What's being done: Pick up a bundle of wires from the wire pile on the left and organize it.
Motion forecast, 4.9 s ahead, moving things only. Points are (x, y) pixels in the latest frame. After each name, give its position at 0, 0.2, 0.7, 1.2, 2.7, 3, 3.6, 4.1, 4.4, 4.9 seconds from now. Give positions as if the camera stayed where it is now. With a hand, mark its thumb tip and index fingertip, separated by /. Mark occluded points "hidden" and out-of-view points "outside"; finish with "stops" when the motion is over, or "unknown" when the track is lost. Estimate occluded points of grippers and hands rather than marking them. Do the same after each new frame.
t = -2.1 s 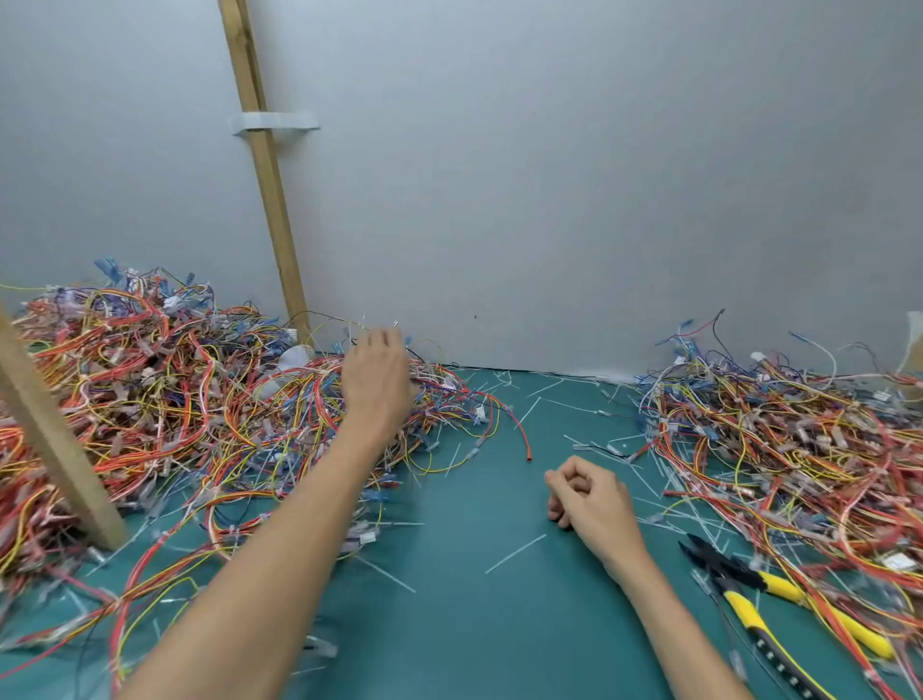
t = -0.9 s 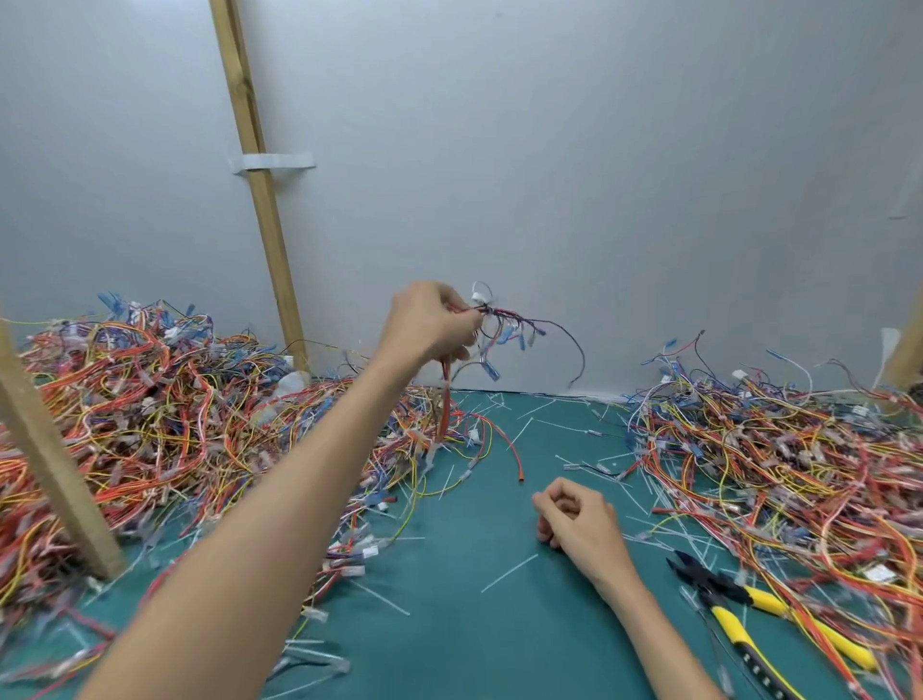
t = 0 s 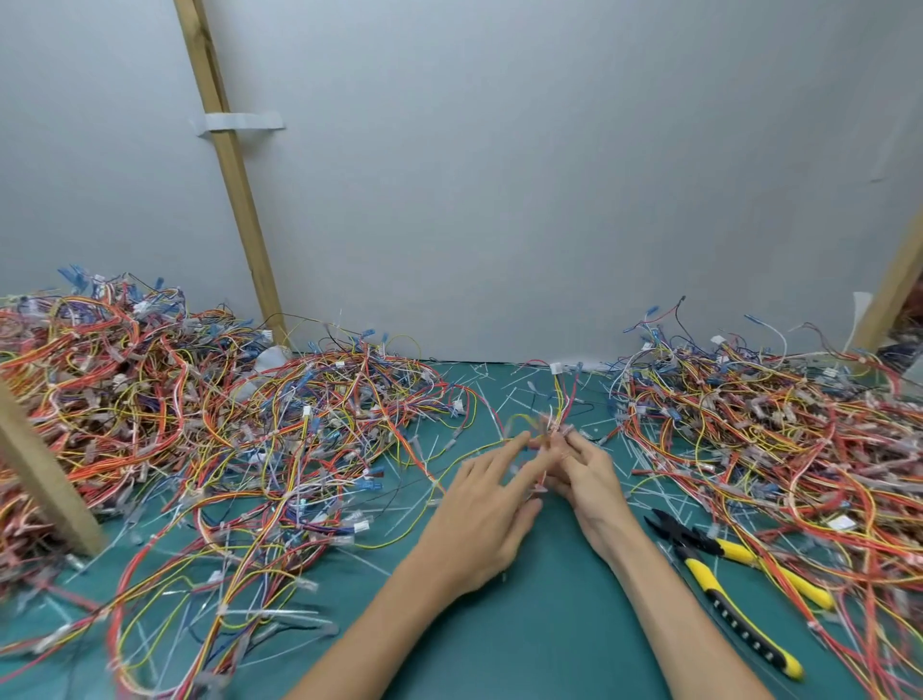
red and yellow wire bundle: (548, 469) (554, 492) (561, 480) (603, 458) (506, 461) (538, 458) (603, 434) (574, 434) (605, 472) (598, 480)
left hand: (540, 501)/(554, 444) (479, 511)/(493, 447) (407, 449)/(395, 438) (405, 435)/(411, 401) (497, 488)/(498, 482) (433, 462)/(445, 453) (346, 432)/(353, 398) (534, 445)/(520, 401) (479, 450)/(494, 464) (503, 498)/(474, 430)
right hand: (546, 436)/(533, 429) (569, 435)/(553, 415) (602, 410)/(605, 426) (643, 379)/(637, 388) (478, 453)/(489, 406) (515, 428)/(524, 383) (597, 406)/(586, 366) (543, 406)/(534, 364) (553, 373)/(539, 351) (575, 384)/(565, 372)

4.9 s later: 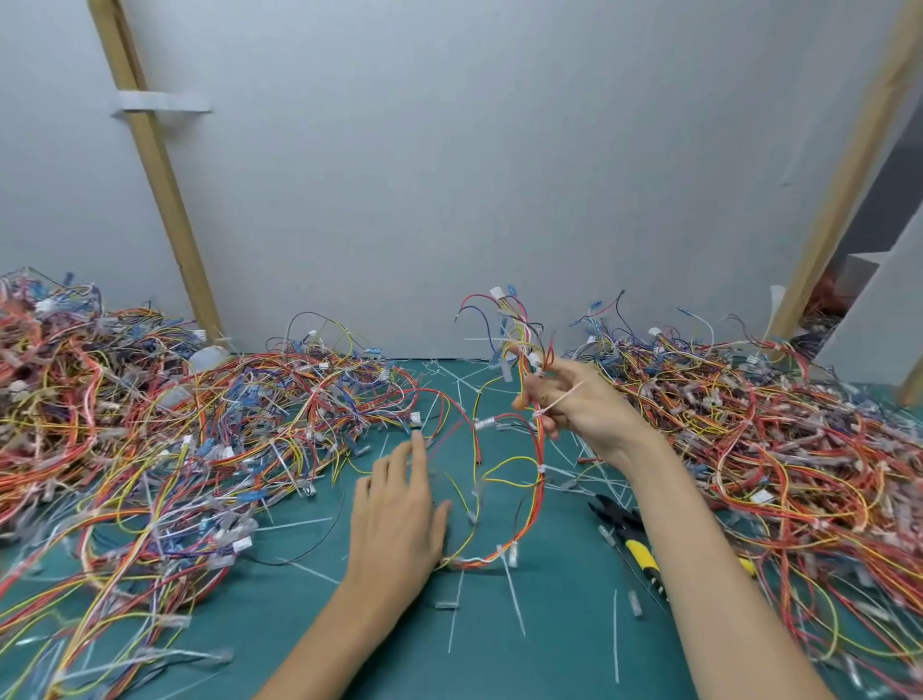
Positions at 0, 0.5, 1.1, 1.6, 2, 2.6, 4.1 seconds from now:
red and yellow wire bundle: (541, 469) (548, 466) (556, 483) (568, 494) (541, 479) (564, 485) (544, 551)
left hand: (450, 493)/(420, 426) (522, 507)/(534, 527) (569, 570)/(578, 558) (511, 518)/(497, 541) (444, 469)/(421, 429) (506, 586)/(529, 566) (372, 438)/(386, 427)
right hand: (518, 376)/(508, 364) (523, 366)/(509, 363) (525, 390)/(524, 365) (532, 375)/(522, 369) (537, 379)/(527, 375) (558, 373)/(558, 364) (511, 445)/(512, 442)

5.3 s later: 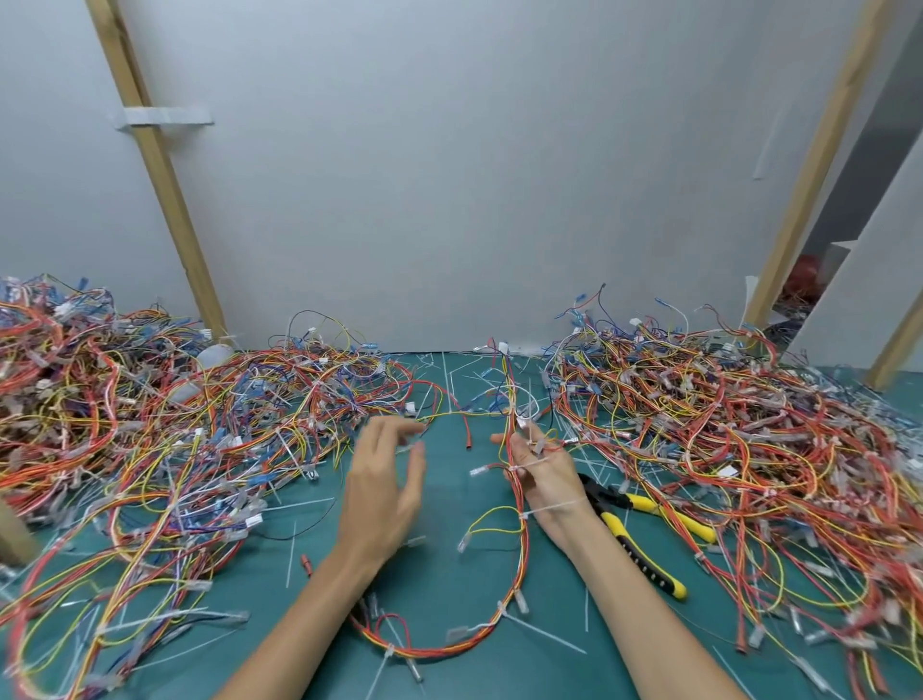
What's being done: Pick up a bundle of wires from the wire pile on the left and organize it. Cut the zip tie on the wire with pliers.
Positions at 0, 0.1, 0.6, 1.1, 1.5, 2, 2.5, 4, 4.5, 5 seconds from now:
red and yellow wire bundle: (522, 531) (523, 530) (516, 501) (494, 449) (519, 499) (525, 531) (487, 536) (488, 561) (490, 561) (475, 547)
yellow and black pliers: (626, 517) (626, 517) (626, 517) (626, 517) (626, 517) (626, 517) (626, 517) (615, 527) (605, 523) (560, 411)
left hand: (417, 446)/(423, 434) (461, 462)/(462, 479) (471, 528)/(502, 543) (457, 481)/(494, 488) (456, 467)/(510, 527) (461, 464)/(513, 520) (430, 440)/(445, 434) (474, 487)/(475, 454) (472, 487)/(474, 454) (451, 474)/(470, 435)
right hand: (506, 435)/(504, 432) (506, 433)/(505, 433) (524, 396)/(509, 400) (507, 342)/(489, 336) (499, 389)/(500, 372) (497, 429)/(499, 403) (468, 455)/(483, 419) (611, 552)/(641, 504) (606, 552)/(622, 502) (572, 424)/(586, 389)

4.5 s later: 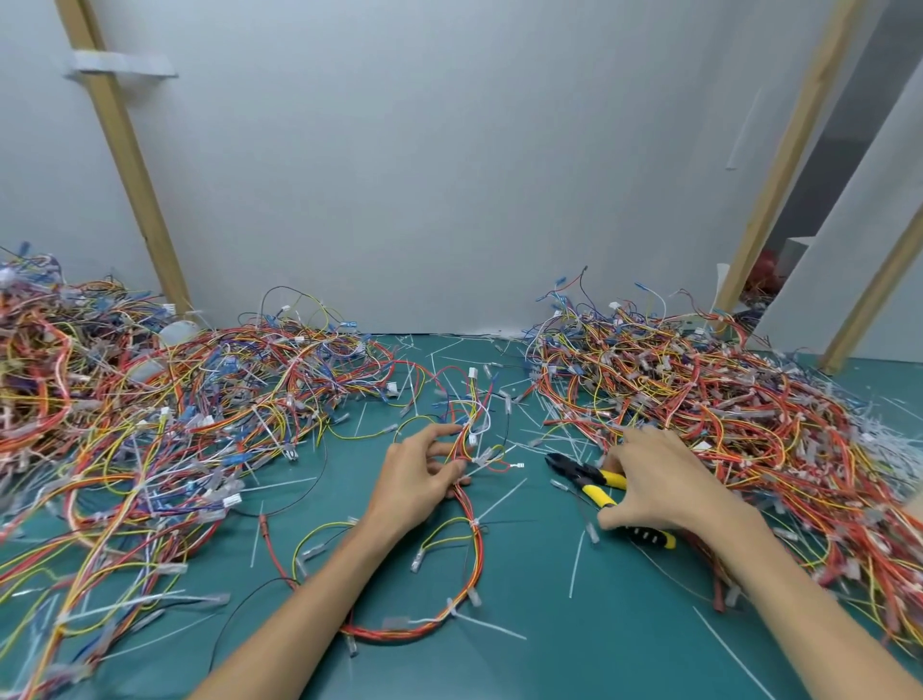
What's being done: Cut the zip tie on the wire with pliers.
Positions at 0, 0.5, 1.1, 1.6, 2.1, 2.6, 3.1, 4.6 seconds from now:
red and yellow wire bundle: (477, 537) (463, 522) (458, 523) (464, 529) (459, 533) (444, 528) (447, 530) (458, 538)
yellow and black pliers: (606, 488) (565, 368) (548, 409) (564, 425) (526, 444) (541, 436) (517, 446) (523, 451)
left hand: (460, 464)/(460, 431) (439, 451)/(458, 412) (430, 452)/(445, 431) (454, 451)/(447, 436) (449, 461)/(455, 444) (446, 427)/(433, 447) (444, 441)/(440, 447) (450, 438)/(458, 457)
right hand: (594, 523)/(605, 476) (562, 399)/(575, 364) (524, 420)/(533, 438) (528, 432)/(528, 423) (507, 455)/(533, 453) (509, 456)/(521, 415) (505, 485)/(517, 433) (513, 481)/(517, 473)

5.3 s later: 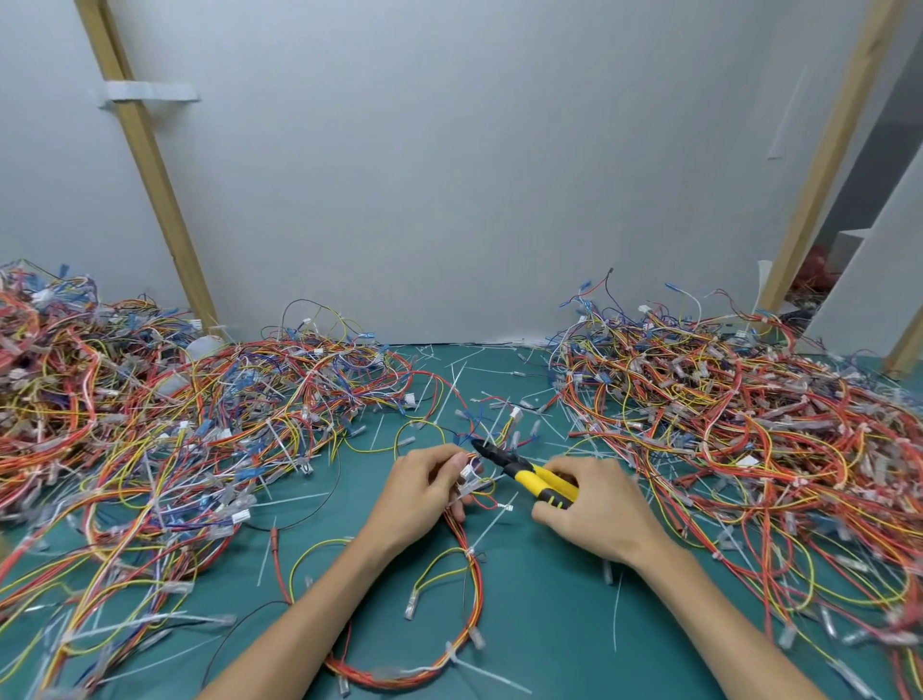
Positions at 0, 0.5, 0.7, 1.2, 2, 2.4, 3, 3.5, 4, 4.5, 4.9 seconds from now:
yellow and black pliers: (535, 478) (536, 477) (536, 477) (538, 476) (539, 476) (545, 476) (541, 478) (545, 484) (567, 456) (588, 442) (585, 445)
left hand: (462, 455)/(470, 482) (468, 460)/(478, 479) (468, 459)/(478, 480) (468, 461)/(478, 482) (469, 463)/(476, 485) (466, 464)/(476, 483) (462, 460)/(471, 485) (466, 467)/(463, 493) (457, 469)/(480, 443) (464, 471)/(463, 445) (457, 462)/(461, 454)
right hand: (539, 508)/(549, 497) (534, 504)/(555, 486) (532, 495)/(545, 468) (534, 497)/(547, 471) (540, 508)/(549, 460) (545, 497)/(550, 463) (535, 489)/(564, 487) (546, 500)/(578, 501) (558, 474)/(574, 477) (564, 445)/(569, 452) (562, 446)/(570, 459)

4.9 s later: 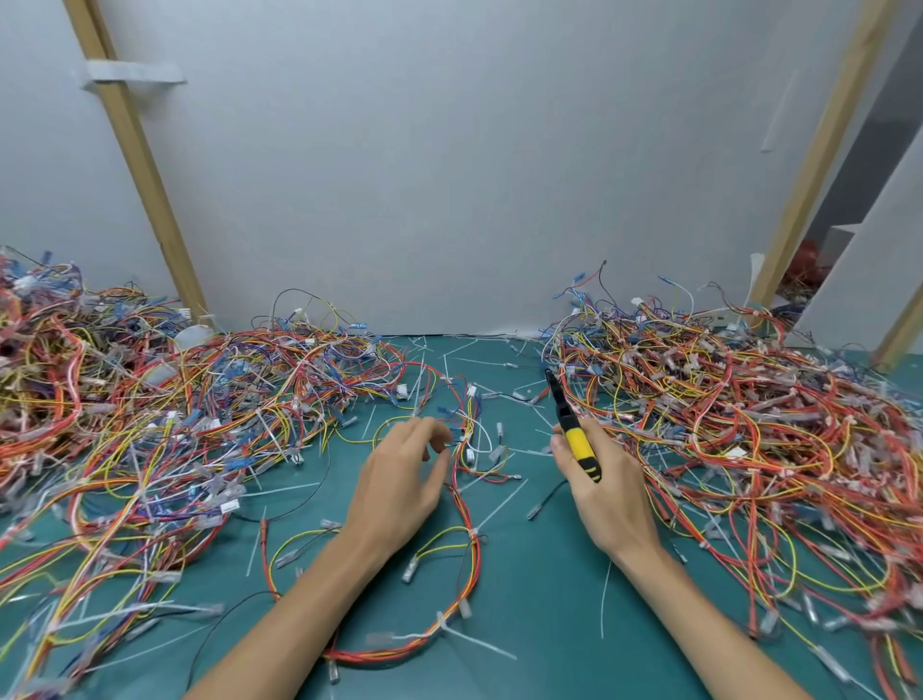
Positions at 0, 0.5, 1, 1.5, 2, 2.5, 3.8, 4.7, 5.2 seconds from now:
red and yellow wire bundle: (475, 540) (467, 538) (456, 539) (457, 542) (460, 536) (449, 517) (459, 517) (476, 528) (476, 531)
yellow and black pliers: (575, 436) (585, 432) (590, 438) (577, 438) (578, 436) (572, 437) (502, 465) (515, 471) (512, 473)
left hand: (448, 453)/(452, 445) (462, 485)/(462, 484) (439, 487)/(455, 497) (459, 469)/(431, 494) (450, 465)/(455, 459) (442, 439)/(447, 436) (448, 442)/(440, 433) (457, 463)/(463, 458) (460, 458)/(467, 458)
right hand: (552, 437)/(561, 450) (569, 433)/(550, 453) (607, 414)/(554, 460) (595, 414)/(536, 449) (594, 416)/(536, 450) (590, 417)/(534, 451) (505, 469)/(531, 512) (501, 487)/(523, 477) (500, 490)/(520, 481)

